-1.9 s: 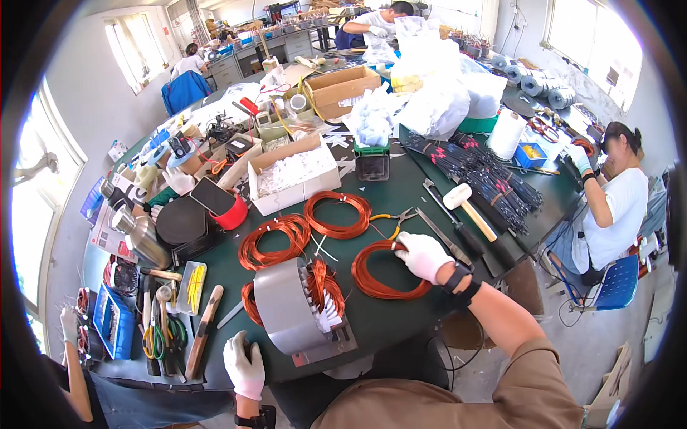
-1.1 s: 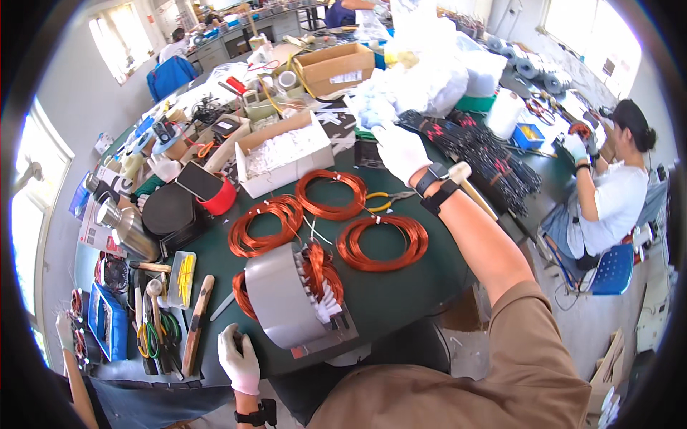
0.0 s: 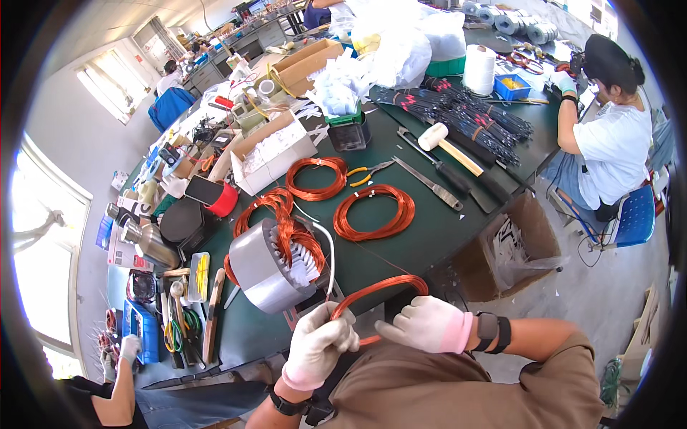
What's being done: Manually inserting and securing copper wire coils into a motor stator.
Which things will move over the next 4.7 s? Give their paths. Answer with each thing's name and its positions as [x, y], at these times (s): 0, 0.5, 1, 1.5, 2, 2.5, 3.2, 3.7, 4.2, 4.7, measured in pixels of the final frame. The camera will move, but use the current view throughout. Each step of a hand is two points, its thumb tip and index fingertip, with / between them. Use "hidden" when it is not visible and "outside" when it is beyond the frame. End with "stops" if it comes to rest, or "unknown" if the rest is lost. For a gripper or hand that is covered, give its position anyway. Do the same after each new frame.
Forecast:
copper wire coil with white sleeved lead: [378, 308] [364, 326] [325, 345] [328, 345] [334, 323] [329, 337] [330, 312] [359, 313] [346, 315] [323, 312]
small white coil tie: hidden [369, 345] [344, 361] [346, 361] [344, 337] [336, 350] hidden hidden hidden hidden
left hand: [341, 323]/[348, 318] [335, 329]/[337, 337] [274, 359]/[297, 364] [278, 356]/[299, 360] [295, 347]/[303, 346] [270, 351]/[291, 360] [273, 333]/[295, 343] [317, 349]/[333, 346] [304, 340]/[304, 334] [258, 325]/[279, 327]
right hand: [401, 337]/[386, 326] [336, 248]/[330, 256] [309, 243]/[303, 246] [309, 242]/[300, 249] [339, 306]/[332, 296] [348, 309]/[311, 293] [352, 339]/[326, 326] [375, 332]/[361, 329] [393, 322]/[388, 318] [540, 214]/[543, 215]

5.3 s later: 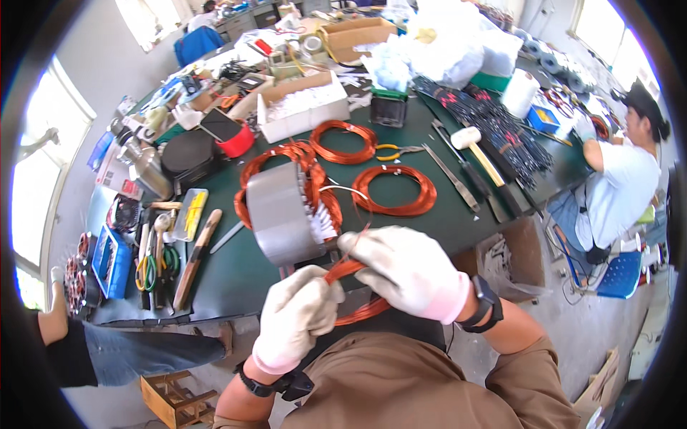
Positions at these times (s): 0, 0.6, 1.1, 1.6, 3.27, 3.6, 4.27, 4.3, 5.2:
copper wire coil with white sleeved lead: [356, 290] [331, 286] [346, 270] [345, 281] [312, 222] [327, 206] [322, 216] [320, 219] [315, 220]
left hand: [318, 280]/[335, 288] [308, 283]/[302, 273] [303, 287]/[304, 279] [300, 304]/[292, 277] [238, 301]/[243, 279] unknown
right hand: [371, 279]/[355, 245] [342, 281]/[326, 261] [325, 320]/[321, 304] [348, 324]/[316, 287] [344, 239]/[349, 181] [336, 240]/[350, 176] [327, 247]/[332, 188] [327, 248]/[328, 191] [338, 193]/[341, 183]

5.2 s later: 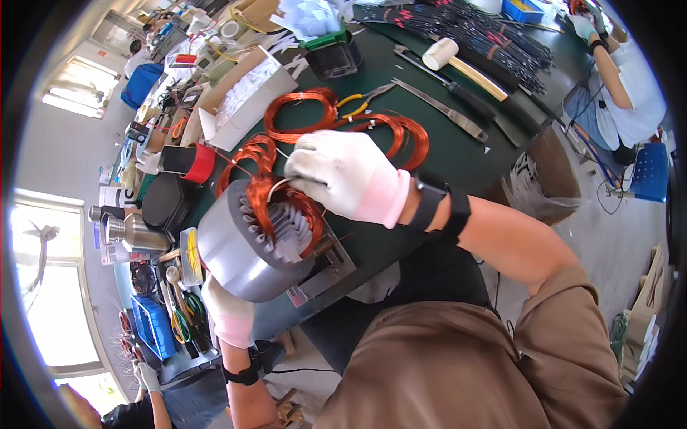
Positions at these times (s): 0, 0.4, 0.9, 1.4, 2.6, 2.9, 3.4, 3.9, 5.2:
copper wire coil with white sleeved lead: [295, 223] [293, 223] [268, 252] [297, 228] [294, 233] [316, 205] [320, 210] [267, 253] [280, 255]
black-handled flat blade tool: [481, 64] [481, 64] [481, 64] [481, 64] [481, 64] [481, 64] [488, 67] [504, 67] hidden
left hand: [243, 275]/[231, 254] [240, 266]/[230, 248] [245, 255]/[242, 244] [248, 246]/[245, 232] [257, 237]/[253, 231] [252, 249]/[244, 229] [254, 248]/[242, 227] [258, 252]/[254, 232] [260, 239]/[259, 237]
right hand: [300, 189]/[298, 177] [300, 225]/[303, 196] [330, 203]/[315, 194] [369, 171]/[354, 170] [334, 201]/[327, 206] [338, 196]/[327, 183] [492, 70]/[493, 64] [507, 70]/[505, 56] [387, 163]/[351, 149]

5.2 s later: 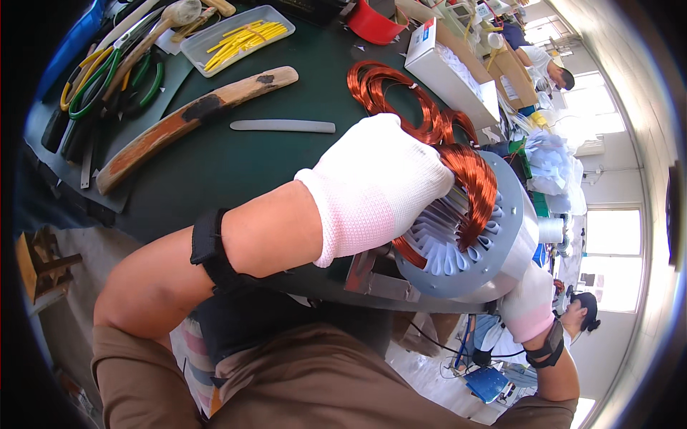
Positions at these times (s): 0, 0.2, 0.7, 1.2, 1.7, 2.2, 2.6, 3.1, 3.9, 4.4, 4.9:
copper wire coil with white sleeved lead: [412, 236] [411, 235] [413, 216] [409, 214] [464, 216] [504, 271] [513, 272] [509, 262] [490, 237] [510, 255] [510, 255]
black-handled flat blade tool: hidden hidden hidden hidden [492, 259] [475, 261] stops
left hand: [404, 192]/[412, 191] [404, 191]/[410, 191] [403, 184]/[402, 164] [414, 186]/[415, 156] [399, 181]/[412, 152] [415, 225]/[411, 210] [405, 195]/[403, 185] [386, 158]/[390, 155] [405, 126]/[419, 144] [366, 194]/[383, 172] [370, 253]/[383, 228]
right hand: [502, 273]/[506, 247] [510, 278]/[512, 261] [506, 277]/[511, 264] [495, 276]/[498, 259] [494, 269]/[508, 250] [442, 210]/[455, 201] [473, 207]/[492, 200] [477, 181]/[462, 171] [448, 195]/[434, 180] [464, 229]/[464, 219] [412, 271]/[435, 253]

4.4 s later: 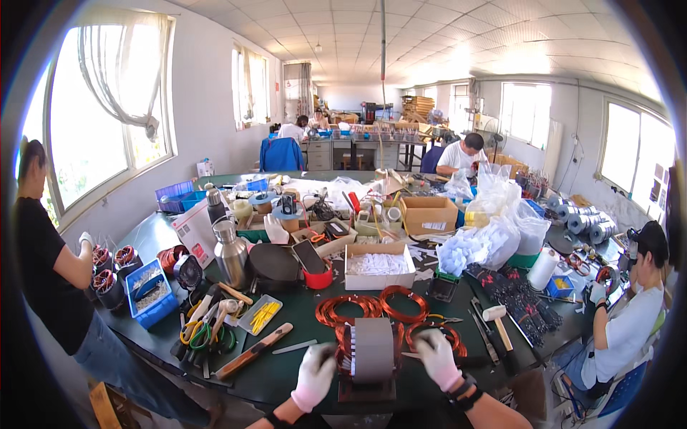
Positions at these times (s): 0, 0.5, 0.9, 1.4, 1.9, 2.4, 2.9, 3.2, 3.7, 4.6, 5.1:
left hand: [333, 359]/[336, 347] [349, 383]/[347, 369] [346, 386]/[344, 372] [336, 395]/[328, 382] [346, 410]/[331, 404] [342, 412]/[324, 412] [306, 388]/[300, 390] [311, 388]/[307, 387] stops
right hand: [412, 348]/[412, 343] [386, 385]/[394, 370] [385, 389]/[392, 374] [409, 385]/[415, 365] [438, 384]/[441, 383] [434, 380]/[438, 382] [454, 325]/[455, 320] [440, 251]/[440, 245] [439, 248]/[439, 248] stops

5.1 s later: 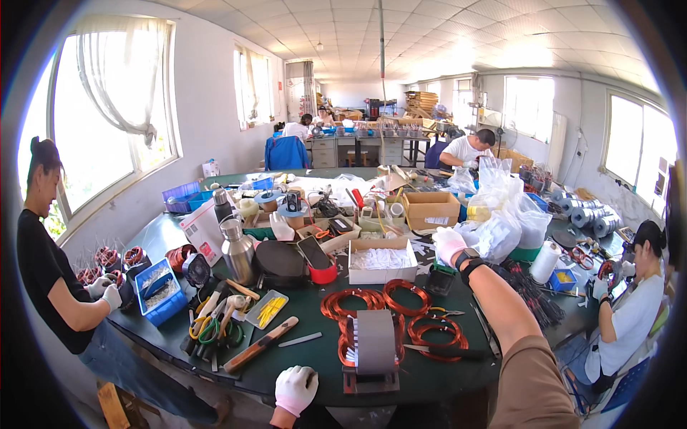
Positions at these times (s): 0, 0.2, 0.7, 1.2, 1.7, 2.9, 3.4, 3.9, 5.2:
white insulation paper strip: hidden hidden [440, 233] [426, 242] [381, 377] [378, 397] [389, 362] [386, 361] [396, 358]
left hand: [315, 375]/[312, 376] [315, 375]/[312, 376] [313, 376]/[311, 377] [308, 374]/[309, 371] [356, 383]/[358, 379] [366, 400]/[368, 395] [337, 370]/[330, 361] [338, 368]/[333, 360] [345, 370]/[343, 369]
right hand: [437, 243]/[435, 242] [436, 242]/[435, 242] [437, 232]/[439, 232] [452, 238]/[450, 239] [410, 375]/[411, 366] [389, 396]/[391, 387] [394, 367]/[392, 363] stops

